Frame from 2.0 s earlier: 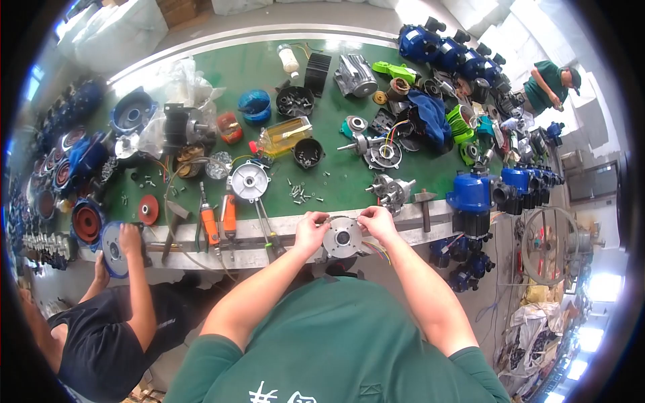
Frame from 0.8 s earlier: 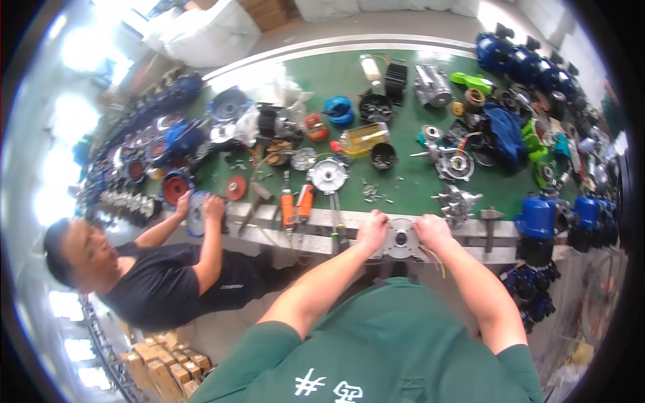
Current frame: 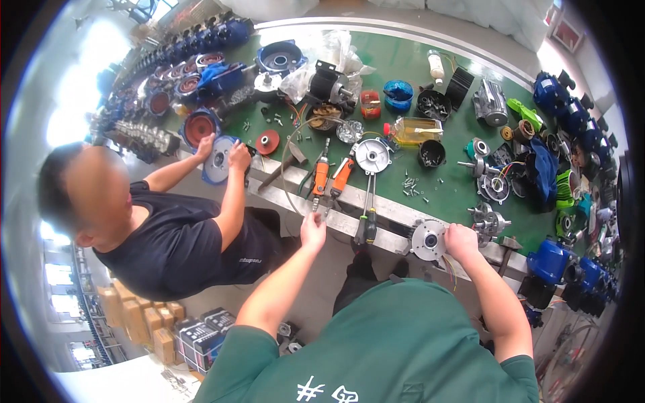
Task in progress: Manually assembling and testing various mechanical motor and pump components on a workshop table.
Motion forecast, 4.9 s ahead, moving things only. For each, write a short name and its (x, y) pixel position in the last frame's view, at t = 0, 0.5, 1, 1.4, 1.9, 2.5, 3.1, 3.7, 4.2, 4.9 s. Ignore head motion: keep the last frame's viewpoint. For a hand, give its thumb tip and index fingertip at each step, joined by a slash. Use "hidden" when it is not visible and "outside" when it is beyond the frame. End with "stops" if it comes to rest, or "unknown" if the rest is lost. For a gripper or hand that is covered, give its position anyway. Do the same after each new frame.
black finned motor housing with silver end cover: (429, 241) (432, 244) (424, 247) (424, 247) (424, 247) (423, 238) (424, 237) (426, 237) (419, 233) (418, 226)
orange pneumatic screwdriver with hose: (341, 177) (343, 176) (364, 196) (424, 225) (482, 228) (472, 236) (468, 226) (469, 229) (446, 249) (424, 256)
left hand: (323, 222)/(319, 216) (340, 203)/(332, 197) (371, 228)/(366, 232) (411, 252)/(406, 240) (435, 249)/(432, 230) (409, 250)/(397, 243) (412, 250)/(402, 243) (413, 250)/(404, 245) (417, 252)/(404, 243) (414, 248)/(408, 240)
right hand: (448, 234)/(453, 236) (452, 240)/(456, 241) (404, 198)/(398, 197) (440, 205)/(432, 216) (462, 237)/(462, 209) (448, 236)/(452, 217) (448, 226)/(450, 211) (450, 228)/(454, 214) (425, 250)/(428, 232) (409, 255)/(410, 246)

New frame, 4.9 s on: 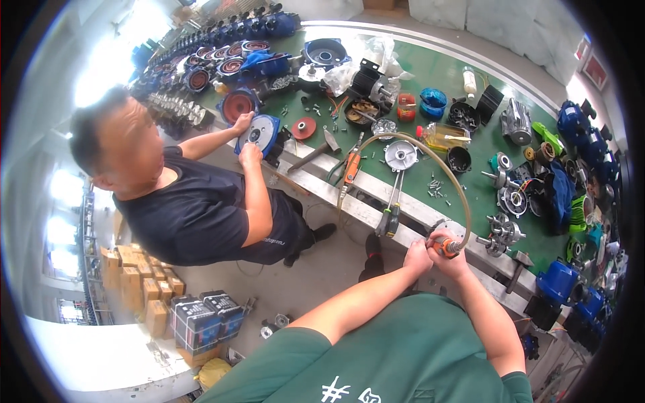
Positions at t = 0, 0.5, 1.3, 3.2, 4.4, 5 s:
black finned motor housing with silver end cover: (438, 231) (446, 230) (446, 240) stops
orange pneumatic screwdriver with hose: (446, 247) (444, 246) (477, 220) (478, 261) (494, 236) (492, 229)
right hand: (429, 251)/(431, 240) (429, 252)/(430, 238) (457, 221)/(464, 205) (460, 261)/(467, 245) (475, 232)/(485, 218) (474, 228)/(481, 216)

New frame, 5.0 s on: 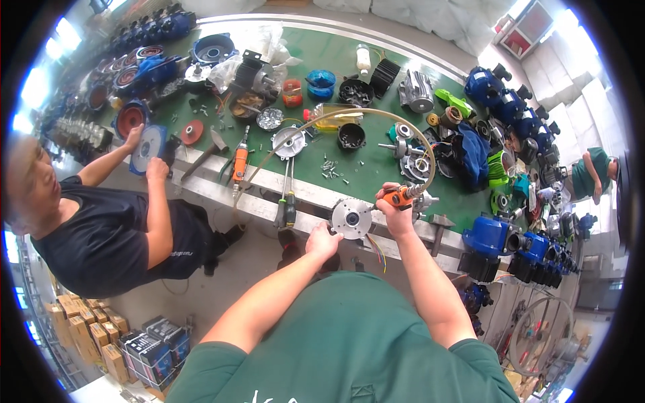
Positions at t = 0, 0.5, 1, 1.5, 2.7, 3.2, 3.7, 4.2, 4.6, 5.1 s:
black finned motor housing with silver end cover: (352, 219) (352, 219) (352, 218) (343, 214) hidden (323, 225) (344, 230) (352, 221) stops
orange pneumatic screwdriver with hose: (398, 198) (396, 228) (381, 241) (361, 218) (327, 209) (342, 189) (336, 186) (270, 174) (260, 167) (259, 166)
left hand: (341, 235)/(328, 228) (342, 235)/(329, 228) (342, 235)/(328, 227) (342, 236)/(330, 228) (333, 239)/(324, 228) (329, 237)/(318, 229) (333, 220)/(324, 203) (278, 201)/(271, 201) (264, 196)/(257, 193) (320, 247)/(321, 236)
right hand: (377, 202)/(383, 188) (374, 232)/(379, 215) (365, 245)/(365, 232) (341, 227)/(342, 210) (321, 216)/(316, 197) (327, 196)/(331, 181) (320, 204)/(317, 181) (355, 208)/(357, 198) (384, 252)/(386, 245) (357, 259)/(363, 251)

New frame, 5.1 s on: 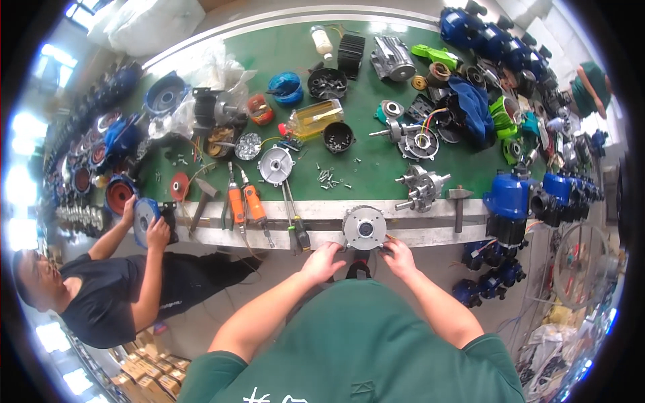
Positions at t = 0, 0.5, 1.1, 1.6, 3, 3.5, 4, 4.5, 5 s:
left hand: (341, 259)/(339, 247) (324, 211)/(326, 213) (333, 255)/(336, 259) (347, 217)/(344, 202) (333, 230)/(332, 228) (320, 216)/(318, 212) (418, 191)/(416, 179) (429, 181)/(425, 176) (431, 183)/(429, 180)
right hand: (381, 256)/(385, 246) (376, 216)/(376, 216) (351, 206)/(346, 194) (400, 251)/(401, 242) (370, 229)/(375, 216) (419, 242)/(421, 234) (423, 201)/(427, 198) (412, 192)/(416, 199) (422, 202)/(425, 183)

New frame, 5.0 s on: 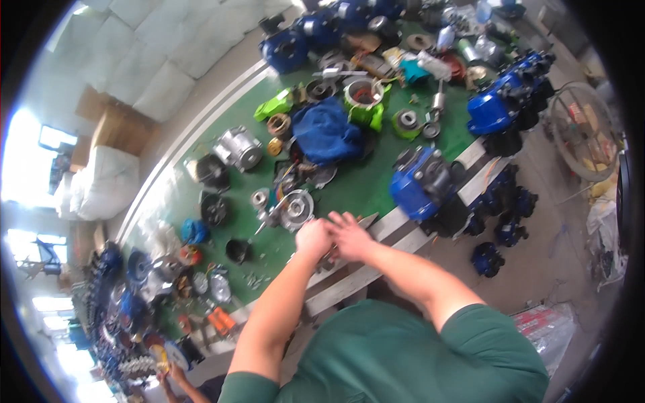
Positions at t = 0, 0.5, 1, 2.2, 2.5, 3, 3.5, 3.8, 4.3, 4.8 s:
steel rotor with shaft: (318, 251) (310, 257) (302, 263) (239, 310) (246, 296) (259, 285) (271, 276) (279, 276) (284, 261) (281, 272)
blue cloth: (326, 131) (326, 131) (326, 131) (314, 128) (310, 206) (261, 274) (272, 273) (276, 267) (275, 267) (279, 256)
left hand: (327, 236)/(326, 233) (319, 246)/(316, 241) (300, 265)/(294, 261) (210, 318)/(209, 320) (221, 314)/(220, 314) (242, 276)/(241, 276) (245, 253)/(247, 252) (242, 254)/(245, 254) (256, 272)/(238, 262) (283, 284)/(269, 275)
right hand: (333, 254)/(326, 236) (320, 259)/(309, 241) (327, 254)/(316, 236) (332, 133)/(332, 134) (331, 180)/(309, 181) (278, 296)/(258, 262) (276, 274)/(266, 256) (282, 252)/(272, 255) (286, 238)/(267, 251) (282, 250)/(270, 253)

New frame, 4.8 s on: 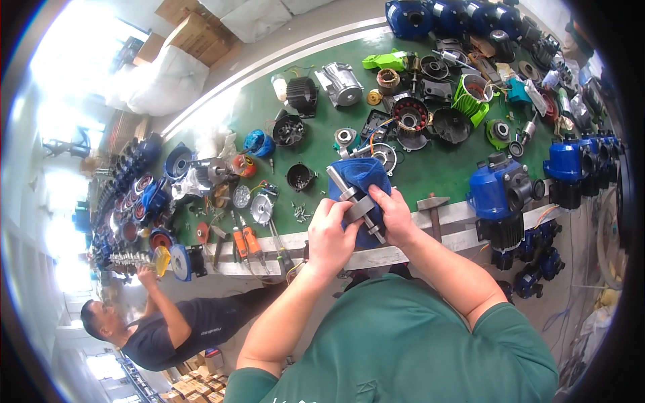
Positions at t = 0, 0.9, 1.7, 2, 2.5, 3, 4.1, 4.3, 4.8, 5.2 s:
black finned motor housing with silver end cover: (328, 260) (328, 260) (328, 260) (328, 260) (328, 260) (328, 260) (331, 245) stops
steel rotor with shaft: (359, 208) hidden (362, 256) (319, 250) (308, 256) (320, 259) (331, 251) stops
blue cloth: (364, 191) (339, 203) (341, 215) (436, 103) (443, 125) stops
left hand: (357, 221)/(348, 206) (330, 218)/(342, 214) (350, 259)/(353, 242) (311, 254)/(315, 239) (305, 257)/(308, 250) (309, 248)/(318, 249) (318, 270)/(312, 260) stops
right hand: (372, 186)/(357, 184) (354, 212)/(352, 188) (360, 209)/(357, 195) (445, 135)/(450, 115) (316, 267)/(306, 244) (320, 265)/(318, 254) (336, 257)/(335, 246) stops

